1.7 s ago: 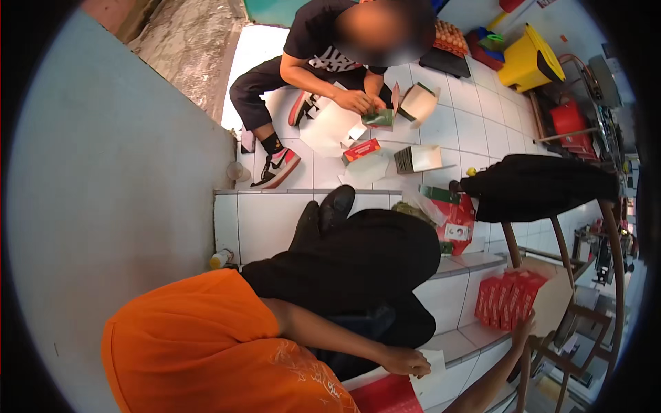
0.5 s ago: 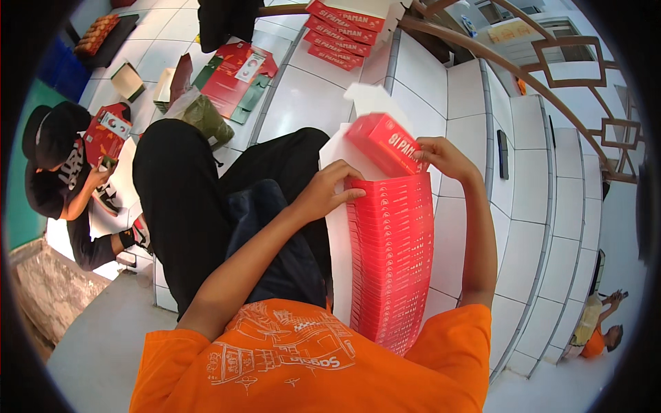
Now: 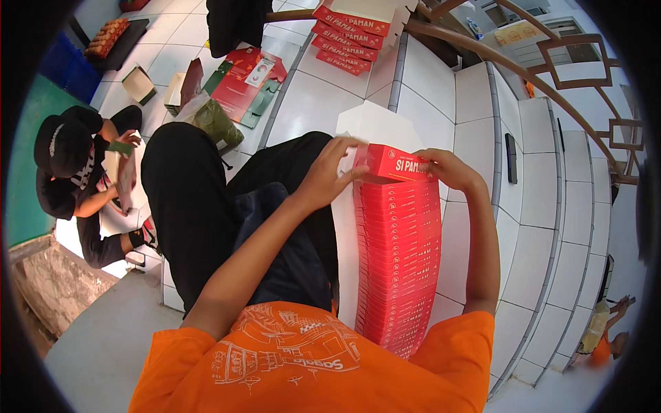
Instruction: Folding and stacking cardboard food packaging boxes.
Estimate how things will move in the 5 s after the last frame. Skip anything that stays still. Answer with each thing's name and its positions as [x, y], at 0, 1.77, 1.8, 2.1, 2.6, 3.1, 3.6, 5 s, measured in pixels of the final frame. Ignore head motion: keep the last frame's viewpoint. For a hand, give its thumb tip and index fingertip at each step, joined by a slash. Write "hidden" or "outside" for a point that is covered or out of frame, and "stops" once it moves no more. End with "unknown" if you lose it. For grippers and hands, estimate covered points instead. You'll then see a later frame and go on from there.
left hand: [367, 165]/[362, 147] [361, 165]/[366, 150] [361, 166]/[365, 155] [372, 168]/[371, 156] [370, 165]/[377, 156] [379, 172]/[386, 171] [367, 156]/[377, 154] [358, 173]/[371, 163]
right hand: [421, 161]/[413, 157] [420, 154]/[413, 148] [421, 154]/[414, 146] [381, 187]/[388, 180] [381, 182]/[383, 175] [378, 178]/[384, 173] [374, 180]/[376, 175] [361, 180]/[370, 171]

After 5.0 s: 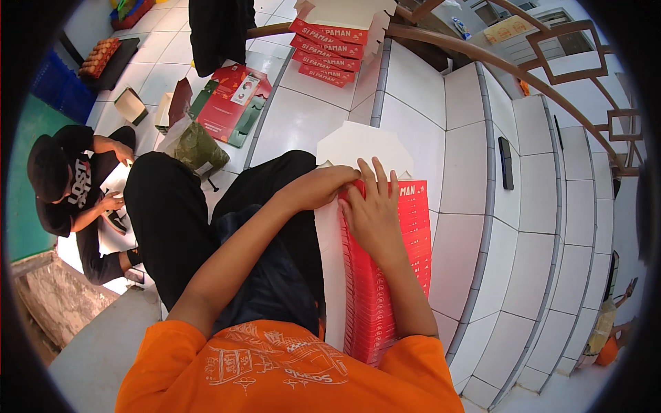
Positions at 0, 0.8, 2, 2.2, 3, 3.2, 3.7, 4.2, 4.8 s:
red Si Paman food box: [382, 170] [389, 173] [393, 173] [386, 173] [382, 182] [381, 187] [377, 183] stops
tall stack of nested red boxes: [374, 279] [385, 259] [397, 259] [390, 266] [385, 269] [383, 273] stops
left hand: [347, 188]/[360, 178] [381, 182]/[388, 176] [386, 187]/[378, 180] [371, 187]/[365, 185] [354, 197]/[360, 191] [354, 201]/[359, 199] [376, 216]/[373, 195] [367, 213]/[364, 208] [376, 217]/[371, 209]
right hand: [349, 197]/[358, 187] [369, 196]/[371, 188] [379, 194]/[378, 185] [376, 195]/[376, 187] [355, 206]/[357, 198] [355, 210]/[358, 201] [417, 177]/[411, 179] [409, 173]/[414, 198] [412, 175]/[416, 202]

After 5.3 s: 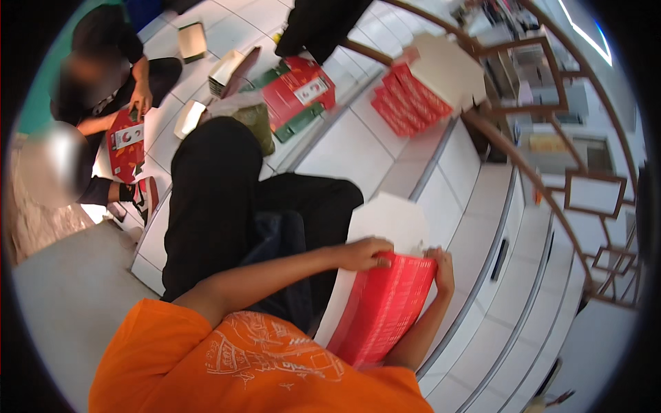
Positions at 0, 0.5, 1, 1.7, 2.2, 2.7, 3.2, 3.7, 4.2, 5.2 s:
red Si Paman food box: [400, 242] [407, 234] [416, 234] hidden hidden hidden hidden hidden hidden hidden
red Si Paman food box: [436, 81] [439, 85] [495, 83] [409, 222] [414, 235] [415, 239] [407, 239] [400, 244] [393, 241] [421, 241]
tall stack of nested red boxes: [380, 308] [400, 293] [406, 294] [377, 306] [378, 288] [377, 267] [377, 271] [382, 283] [380, 288] [367, 313]
left hand: [391, 267]/[385, 258] [408, 255]/[406, 244] [411, 260]/[416, 244] [376, 254]/[378, 239] [392, 222]/[400, 200] [388, 225]/[393, 214] [397, 227]/[403, 212] [405, 233]/[410, 220] [404, 238]/[407, 227] [375, 237]/[385, 231]
right hand: [438, 245]/[428, 261] [464, 124]/[462, 105] [504, 114]/[509, 116] [442, 238]/[436, 236] [427, 241]/[429, 230] [381, 232]/[391, 232] [385, 236]/[392, 231] [397, 239]/[400, 235] [403, 243]/[408, 238] [377, 253]/[384, 242]

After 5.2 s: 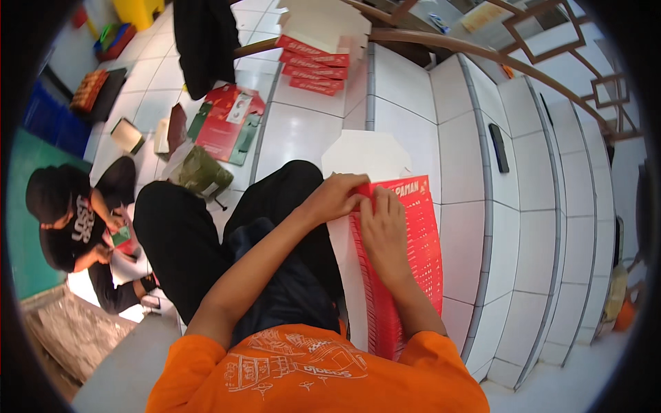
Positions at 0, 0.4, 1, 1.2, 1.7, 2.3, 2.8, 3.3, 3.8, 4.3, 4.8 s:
red Si Paman food box: [384, 178] [378, 185] [380, 186] [381, 185] [382, 187] [383, 189] [392, 190] [389, 189] [396, 184] [402, 186] [386, 201]
tall stack of nested red boxes: [390, 274] [386, 283] [388, 282] [386, 279] [389, 284] [389, 281] [394, 280] [392, 281] [404, 277] [410, 270] [396, 278]
left hand: [360, 198]/[366, 187] [356, 196]/[364, 191] [353, 199]/[361, 194] [347, 195]/[355, 192] [347, 200]/[355, 196] [348, 193]/[355, 192] [369, 198]/[367, 196] [365, 197]/[362, 197] [370, 193]/[372, 188] [379, 201]/[380, 194] [370, 218]/[377, 204]
right hand: [367, 212]/[368, 198] [355, 212]/[363, 202] [350, 219]/[356, 210] [348, 219]/[355, 210] [349, 220]/[355, 212] [351, 220]/[355, 214] [363, 215]/[365, 214] [358, 214]/[363, 217] [369, 207]/[369, 198] [371, 209]/[375, 203] [420, 197]/[420, 183]

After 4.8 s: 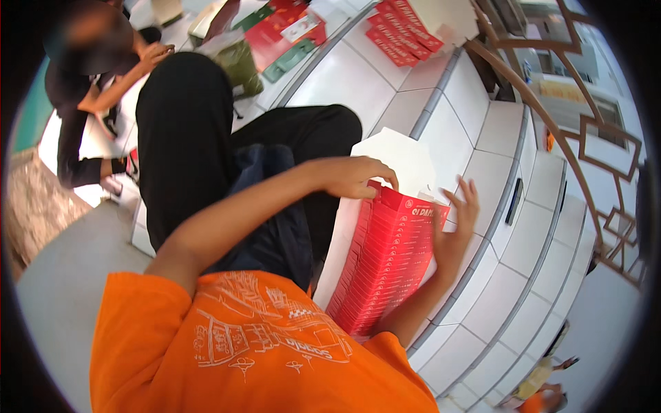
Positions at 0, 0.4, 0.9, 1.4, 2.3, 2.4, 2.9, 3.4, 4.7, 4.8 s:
red Si Paman food box: [403, 188] [391, 189] [383, 185] [386, 184] [399, 184] [399, 178] [408, 180] [407, 176] [411, 166] [410, 167]
red Si Paman food box: [432, 17] [432, 17] [432, 17] [432, 17] [432, 17] [432, 17] [432, 17] [425, 2] outside outside
tall stack of nested red boxes: [377, 263] [370, 267] [363, 262] [370, 256] [387, 243] [384, 245] [398, 240] [399, 229] [406, 217] [403, 235]
left hand: [381, 195]/[392, 186] [388, 219]/[379, 202] [364, 219]/[361, 198] [378, 217]/[371, 196] [399, 212]/[389, 204] [394, 206]/[390, 194] [399, 201]/[404, 187] [395, 193]/[395, 187] [390, 181]/[405, 177] [384, 182]/[395, 178]
right hand: [437, 202]/[444, 190] [425, 195]/[425, 208] [430, 193]/[411, 198] [426, 190]/[408, 192] [466, 160]/[482, 143] [492, 101]/[515, 81] [501, 46]/[505, 34] [485, 55]/[488, 34] [477, 19]/outside [460, 21]/outside

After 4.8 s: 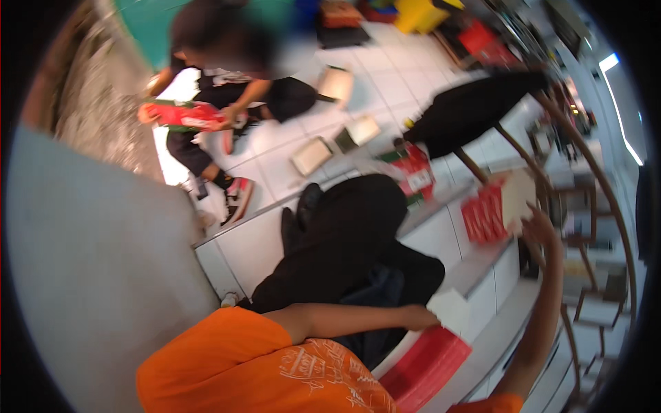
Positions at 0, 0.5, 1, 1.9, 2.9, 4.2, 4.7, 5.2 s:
red Si Paman food box: [448, 318] [443, 337] [450, 327] [442, 330] hidden hidden hidden hidden
red Si Paman food box: [511, 204] [513, 208] [513, 203] [531, 287] [459, 316] [462, 323] stops
tall stack of nested red boxes: [421, 367] [408, 386] [429, 364] [415, 377] [401, 376] stops
left hand: [425, 324]/[433, 323] [423, 338]/[426, 337] [437, 339]/[438, 338] [432, 353]/[428, 344] [427, 332]/[428, 323] [442, 329]/[443, 318] [435, 328]/[445, 324] [431, 322]/[436, 322]
right hand: [525, 219]/[527, 198] [528, 235]/[537, 224] [511, 201]/[517, 195] [513, 311]/[517, 304] [451, 323]/[452, 320] [433, 338]/[438, 339] [436, 341]/[442, 333] [433, 335]/[440, 334]

